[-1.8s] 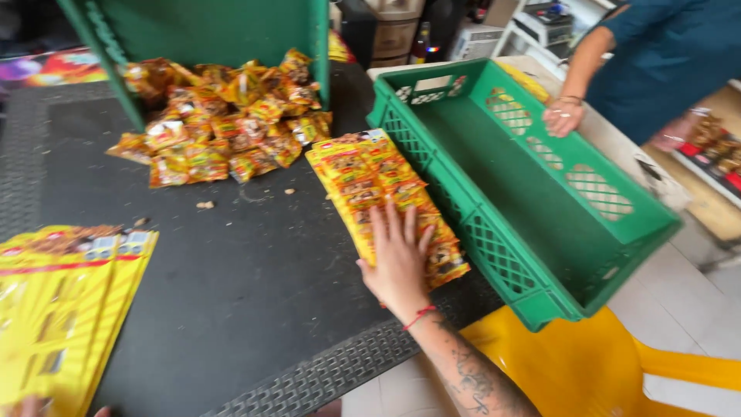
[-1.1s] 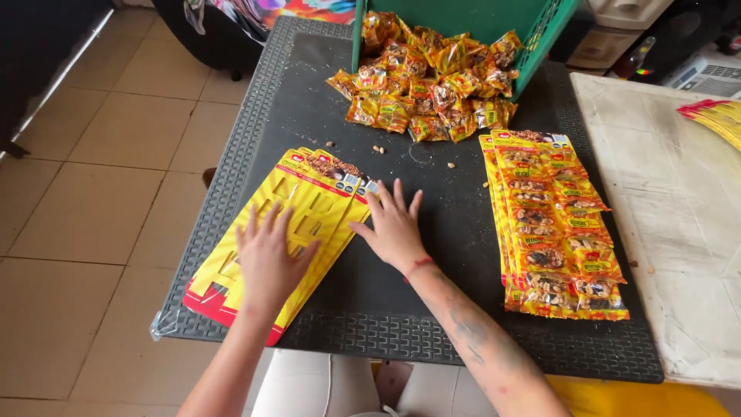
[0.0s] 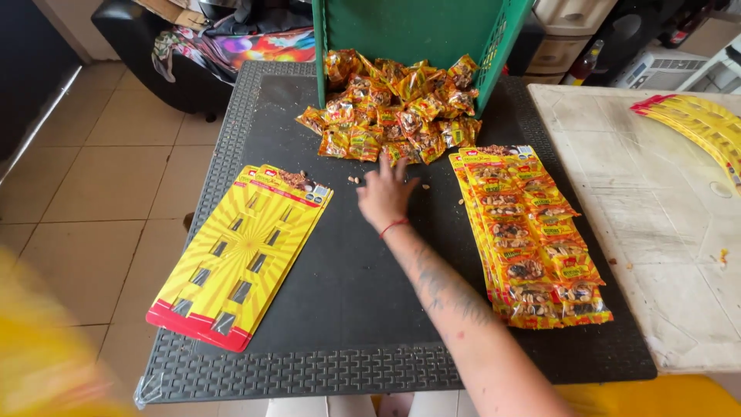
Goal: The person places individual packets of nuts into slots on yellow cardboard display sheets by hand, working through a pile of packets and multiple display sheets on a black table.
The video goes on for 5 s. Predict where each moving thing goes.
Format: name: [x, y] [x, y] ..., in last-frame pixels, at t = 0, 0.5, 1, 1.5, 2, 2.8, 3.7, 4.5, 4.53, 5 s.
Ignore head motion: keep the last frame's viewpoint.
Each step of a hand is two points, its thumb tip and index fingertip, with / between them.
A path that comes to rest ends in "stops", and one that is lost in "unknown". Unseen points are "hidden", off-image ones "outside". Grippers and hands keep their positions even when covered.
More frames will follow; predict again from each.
yellow slotted display sheet: [41, 347] [350, 275] [369, 264] [362, 261] stops
packet of nuts: [399, 152] [465, 223] [444, 317] [401, 341] [401, 356] [387, 372] [382, 347] [391, 365] stops
packet of nuts: hidden hidden hidden hidden hidden hidden [415, 149] [388, 323] [387, 327] [383, 336]
left hand: [236, 363]/[236, 348] [394, 286]/[395, 266] [392, 278]/[378, 252] [413, 371]/[405, 323] [401, 395]/[384, 332] [373, 345]/[372, 350] [385, 348]/[368, 293] [386, 347]/[377, 328] [383, 348]/[375, 331] [352, 339]/[372, 323]
right hand: [358, 187]/[367, 173] [467, 214]/[511, 202] [459, 299]/[460, 295] [400, 350]/[397, 300] [417, 337]/[415, 333] [401, 343]/[402, 347] [409, 167]/[420, 157] [410, 308]/[419, 297] [412, 312]/[422, 297] [406, 342]/[409, 320]

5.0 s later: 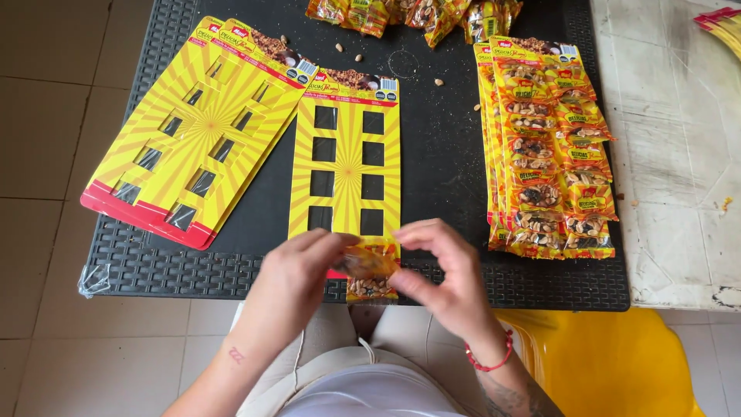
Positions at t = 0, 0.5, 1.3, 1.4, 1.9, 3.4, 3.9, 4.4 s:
packet of nuts: [366, 261] [377, 257] [378, 222] [397, 213] [411, 226] stops
packet of nuts: hidden hidden [371, 4] [371, 4] [415, 127] [358, 259] [352, 257] [360, 272]
packet of nuts: hidden hidden [329, 1] [329, 1] [329, 1] [329, 1] [329, 1] [368, 156]
left hand: [330, 260]/[354, 246] [359, 229]/[366, 202] [378, 87]/[366, 79] [376, 65]/[370, 53] [396, 124]/[374, 64] [332, 227]/[346, 211] [330, 52]/[335, 24] [361, 149]/[326, 121]
right hand: [392, 270]/[398, 246] [390, 234]/[389, 232] [330, 270]/[343, 223] [346, 261]/[358, 217] [429, 197]/[442, 159] [380, 228]/[373, 228] [333, 286]/[328, 250] [393, 177]/[399, 157]

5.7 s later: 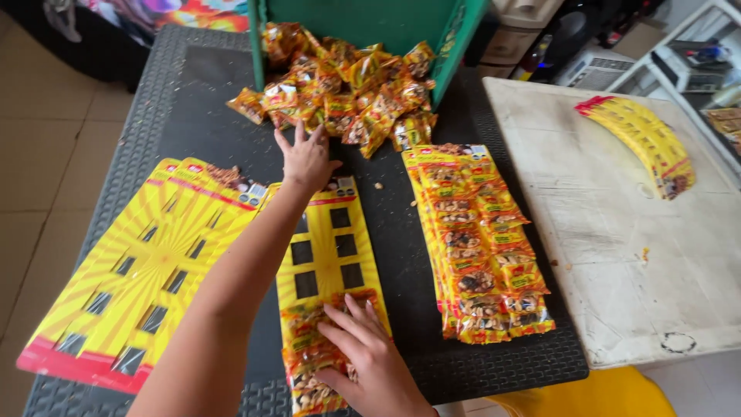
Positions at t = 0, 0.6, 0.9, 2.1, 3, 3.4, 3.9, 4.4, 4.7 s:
packet of nuts: hidden [361, 296] [363, 314] [357, 286] [355, 292] stops
packet of nuts: hidden hidden hidden hidden [297, 246] [327, 248] [334, 242] [345, 265] [345, 250]
left hand: [341, 164]/[327, 137] [334, 275]/[324, 252] [358, 324]/[324, 271] [344, 263]/[342, 241] [301, 211]/[316, 212] [347, 262]/[334, 229] [322, 230]/[324, 225] [327, 247]/[324, 227] [324, 250]/[328, 226]
right hand: [316, 365]/[317, 320] [382, 277]/[387, 276] [387, 284]/[388, 290] [365, 260]/[367, 259] [329, 246]/[323, 246] [347, 231]/[350, 232] [358, 246]/[382, 228] [354, 245]/[362, 228] [355, 229]/[357, 216]

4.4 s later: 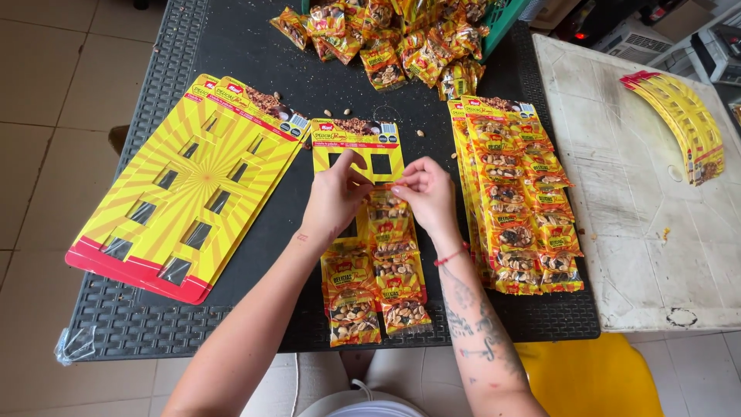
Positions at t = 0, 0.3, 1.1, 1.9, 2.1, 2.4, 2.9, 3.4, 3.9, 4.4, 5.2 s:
packet of nuts: hidden hidden [371, 138] [389, 157] [379, 160] [382, 198] [384, 168] stops
packet of nuts: hidden hidden hidden hidden hidden hidden [452, 81] [450, 73] [386, 169] [349, 255] [339, 238]
left hand: [367, 190]/[367, 168] [362, 193]/[369, 168] [376, 173]/[352, 120] [385, 185]/[369, 170] [364, 162]/[361, 158] [375, 180]/[374, 148] [350, 169]/[348, 142] [371, 170]/[369, 154] [362, 165]/[357, 167] [360, 228]/[361, 202] [345, 216]/[349, 214]
right hand: [391, 192]/[402, 175] [389, 177]/[394, 163] [378, 126]/[380, 121] [402, 137]/[408, 136] [400, 161]/[417, 154] [381, 176]/[384, 168] [382, 144]/[389, 137] [427, 102]/[428, 94] [412, 175]/[434, 167] [365, 225]/[366, 219] [387, 126]/[380, 108]

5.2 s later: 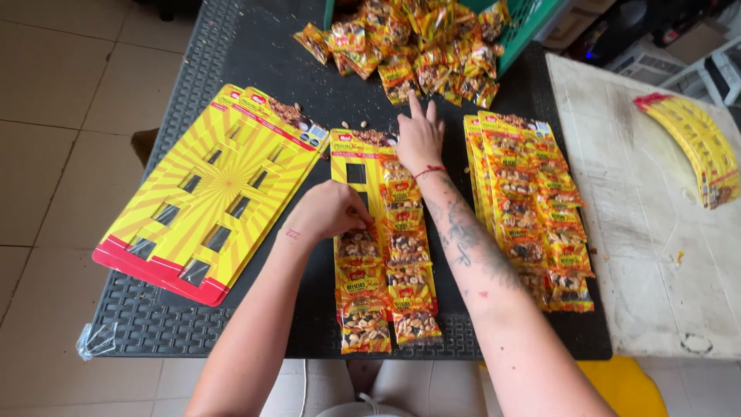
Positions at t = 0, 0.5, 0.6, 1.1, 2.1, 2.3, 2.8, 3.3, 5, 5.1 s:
yellow slotted display sheet: [380, 222] [380, 222] [380, 222] [380, 222] [380, 222] [380, 222] [380, 222] [380, 222] hidden [388, 263]
packet of nuts: [398, 81] [363, 143] [360, 152] [366, 219] [362, 226] [359, 219] [359, 219] hidden hidden hidden
packet of nuts: hidden hidden hidden hidden [423, 90] [367, 134] [389, 174] [362, 190] hidden hidden
left hand: [362, 224]/[366, 223] [354, 152]/[358, 158] [361, 163]/[363, 165] [358, 189]/[352, 194] [388, 201]/[371, 197] [359, 144]/[361, 144] [381, 180]/[370, 167] [314, 134]/[328, 156] unknown
right hand: [405, 138]/[398, 121] [358, 186]/[350, 177] [361, 186]/[358, 181] [371, 196]/[374, 179] [428, 107]/[429, 88] [379, 146]/[374, 133] [393, 157]/[396, 150] [363, 166]/[358, 157] unknown

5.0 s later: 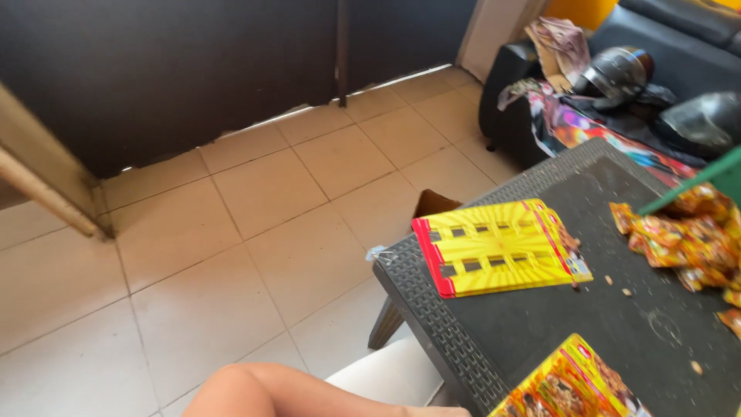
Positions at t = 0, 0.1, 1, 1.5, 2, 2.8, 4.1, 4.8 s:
stack of yellow display sheets: [498, 247] [498, 247] [498, 247] [484, 277] [500, 299] [515, 346] [381, 158] [557, 219]
yellow slotted display sheet: hidden [564, 406] outside outside stops
yellow slotted display sheet: hidden hidden hidden hidden hidden outside [544, 381] [556, 394]

